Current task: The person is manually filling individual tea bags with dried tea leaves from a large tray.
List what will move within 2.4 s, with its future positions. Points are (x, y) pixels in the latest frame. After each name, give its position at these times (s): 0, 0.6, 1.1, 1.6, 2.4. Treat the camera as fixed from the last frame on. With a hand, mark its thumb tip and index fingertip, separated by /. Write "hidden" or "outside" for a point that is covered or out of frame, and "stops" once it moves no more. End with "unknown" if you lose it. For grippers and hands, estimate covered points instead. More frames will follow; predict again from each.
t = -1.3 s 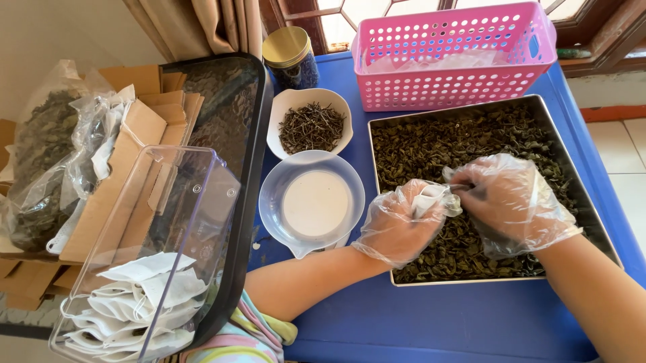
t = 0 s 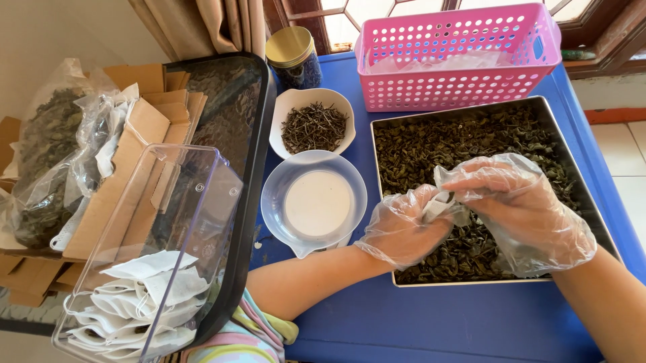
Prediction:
white fabric tea bag: (442, 204) (439, 203) (444, 197) (444, 194) (430, 182)
left hand: (449, 214)/(448, 207) (449, 211)/(450, 199) (456, 212)/(446, 205) (448, 205)/(449, 195) (432, 195)/(426, 172)
right hand: (464, 201)/(449, 189) (457, 199)/(445, 193) (474, 188)/(458, 182) (467, 194)/(447, 185) (455, 197)/(452, 185)

